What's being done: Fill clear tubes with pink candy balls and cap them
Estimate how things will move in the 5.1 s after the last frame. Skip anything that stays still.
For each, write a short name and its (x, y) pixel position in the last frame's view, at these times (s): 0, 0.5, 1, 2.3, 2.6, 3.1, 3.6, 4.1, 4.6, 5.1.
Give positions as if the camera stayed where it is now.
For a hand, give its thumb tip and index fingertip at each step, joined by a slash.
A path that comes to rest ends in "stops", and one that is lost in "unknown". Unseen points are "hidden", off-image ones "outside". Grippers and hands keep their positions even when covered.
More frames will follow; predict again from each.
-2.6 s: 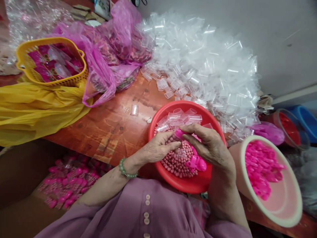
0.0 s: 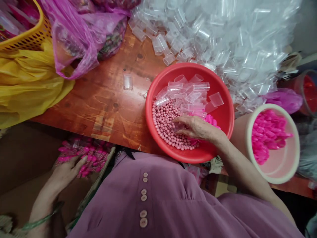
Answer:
clear plastic tube: (177, 127) (168, 126) (170, 121) (182, 116) (180, 119) (180, 114) (185, 116) (184, 122) (183, 123) (180, 121)
pink plastic cap: hidden hidden hidden hidden hidden hidden hidden (198, 134) (193, 114) (186, 112)
left hand: (91, 152)/(89, 158) (129, 138)/(131, 136) (158, 135)/(159, 116) (187, 123)/(188, 117) (188, 127)/(194, 111) (185, 123)/(188, 110) (191, 122)/(196, 113) (194, 128)/(194, 122) (193, 131)/(196, 124) (188, 126)/(193, 122)
right hand: (176, 130)/(171, 124) (171, 128)/(165, 130) (169, 130)/(163, 119) (189, 128)/(184, 111) (186, 126)/(180, 113) (186, 131)/(193, 121) (198, 137)/(195, 132) (194, 136)/(192, 135) (193, 117)/(191, 110) (187, 116)/(184, 115)

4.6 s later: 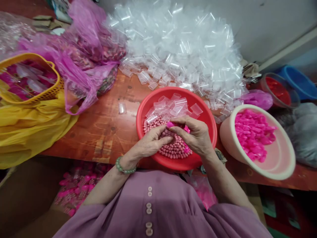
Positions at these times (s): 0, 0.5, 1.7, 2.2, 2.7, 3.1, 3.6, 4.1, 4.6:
clear plastic tube: (167, 133) (165, 132) (166, 131) (163, 129) (162, 131) (162, 133) (166, 144) (111, 180) hidden
pink plastic cap: (170, 125) (166, 124) (170, 124) (163, 120) (162, 123) (164, 123) (166, 135) (115, 174) hidden
left hand: (175, 138)/(178, 132) (172, 135)/(176, 131) (173, 127)/(174, 129) (172, 124)/(175, 125) (171, 125)/(170, 132) (159, 110)/(169, 130) unknown
right hand: (171, 127)/(169, 122) (168, 127)/(165, 126) (176, 125)/(180, 116) (158, 135)/(162, 112) (158, 136)/(159, 114) (158, 139)/(162, 113) (160, 151)/(163, 124) (157, 122)/(150, 121) (155, 123)/(150, 119)

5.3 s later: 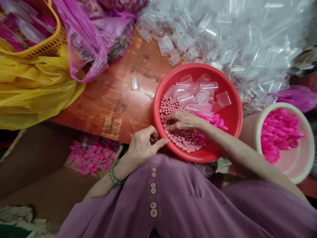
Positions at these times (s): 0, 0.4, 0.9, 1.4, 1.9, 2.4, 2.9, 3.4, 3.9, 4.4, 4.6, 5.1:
clear plastic tube: (169, 124) (177, 129) (184, 124) (188, 120) (194, 115) (193, 116) (193, 113) (193, 119) (191, 121) (190, 114) stops
pink plastic cap: hidden hidden hidden hidden hidden hidden (197, 130) (215, 116) (210, 119) (216, 119) (208, 113) (210, 115)
left hand: (169, 139)/(158, 140) (171, 142)/(159, 149) (189, 133)/(185, 129) (194, 125)/(196, 122) (201, 123)/(198, 116) (196, 128)/(202, 110) (202, 119)/(195, 114) (204, 126)/(201, 122) (204, 128)/(201, 125) (205, 121)/(198, 115) (203, 122)/(198, 113) (208, 123)/(200, 118)
right hand: (166, 130)/(165, 129) (180, 136)/(179, 136) (177, 122)/(177, 127) (184, 121)/(180, 122) (204, 128)/(199, 131) (203, 128)/(200, 131) (196, 133)/(194, 132) (212, 122)/(203, 108) (192, 133)/(199, 122) (199, 129)/(202, 116) (198, 122)/(203, 116) (195, 126)/(201, 118)

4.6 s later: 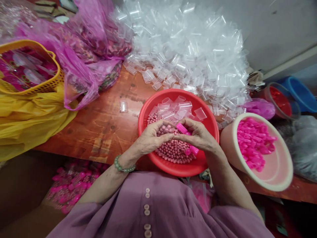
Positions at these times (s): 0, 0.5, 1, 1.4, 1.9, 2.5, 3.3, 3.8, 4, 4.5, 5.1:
pink plastic cap: (182, 129) (182, 130) (179, 130) (179, 133) (177, 130) (171, 133) (170, 121) (168, 123) (168, 126) (169, 124) (165, 123)
left hand: (178, 137)/(174, 129) (181, 138)/(176, 133) (180, 131)/(173, 127) (179, 130)/(172, 130) (171, 130)/(169, 126) (174, 133)/(171, 128) (175, 131)/(175, 130) (174, 133)/(175, 132) (174, 135)/(175, 135) (176, 132)/(172, 135) (173, 129)/(171, 135)
right hand: (174, 137)/(179, 132) (171, 141)/(177, 133) (173, 134)/(179, 135) (177, 139)/(172, 130) (176, 133)/(180, 127) (171, 136)/(165, 126) (171, 124)/(169, 118) (170, 125)/(168, 120) (171, 128)/(167, 123) (163, 139)/(164, 119) (159, 140)/(161, 115)

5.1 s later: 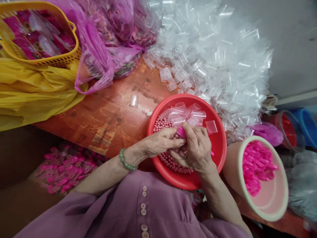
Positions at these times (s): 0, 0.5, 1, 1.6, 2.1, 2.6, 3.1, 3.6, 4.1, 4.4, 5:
clear plastic tube: (180, 143) (180, 140) (176, 140) (142, 147) (31, 180) hidden hidden hidden hidden hidden hidden
pink plastic cap: (182, 132) (182, 129) (180, 130) (148, 136) (30, 173) hidden hidden hidden hidden hidden hidden
clear plastic tube: (134, 100) (134, 100) (134, 100) (134, 100) (134, 100) (134, 97) (131, 110) (162, 127) (169, 130) (172, 131) (178, 134)
left hand: (193, 142)/(184, 146) (190, 135)/(186, 142) (181, 118)/(184, 133) (141, 124)/(158, 144) (39, 162)/(38, 158) (135, 105)/(142, 104) (141, 119)/(140, 96) (169, 137)/(170, 116) (168, 136)/(176, 122) (170, 136)/(177, 121) (166, 140)/(178, 119)
right hand: (170, 147)/(180, 123) (169, 145)/(183, 119) (167, 144)/(178, 120) (170, 150)/(179, 120) (171, 140)/(169, 130) (179, 137)/(178, 129) (172, 141)/(169, 129) (171, 147)/(170, 134) (170, 144)/(167, 145) (159, 139)/(154, 136) (175, 143)/(172, 127)

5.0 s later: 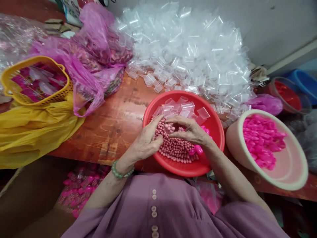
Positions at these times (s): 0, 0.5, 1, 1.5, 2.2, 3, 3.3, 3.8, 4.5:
clear plastic tube: (169, 128) (172, 131) (174, 132) (171, 127) (178, 134) (176, 134) (177, 128) (178, 132) (176, 127)
left hand: (161, 137)/(166, 115) (174, 137)/(177, 122) (174, 138)/(181, 127) (175, 132)/(173, 131) (183, 140)/(183, 136) (184, 140)/(185, 138) (180, 137)/(181, 124) (183, 132)/(180, 129) (182, 133)/(181, 126)
right hand: (168, 136)/(163, 123) (175, 138)/(165, 127) (174, 140)/(168, 128) (176, 134)/(181, 131) (193, 128)/(193, 124) (180, 143)/(189, 139) (184, 137)/(187, 132) (192, 138)/(192, 137) (195, 124)/(193, 122)

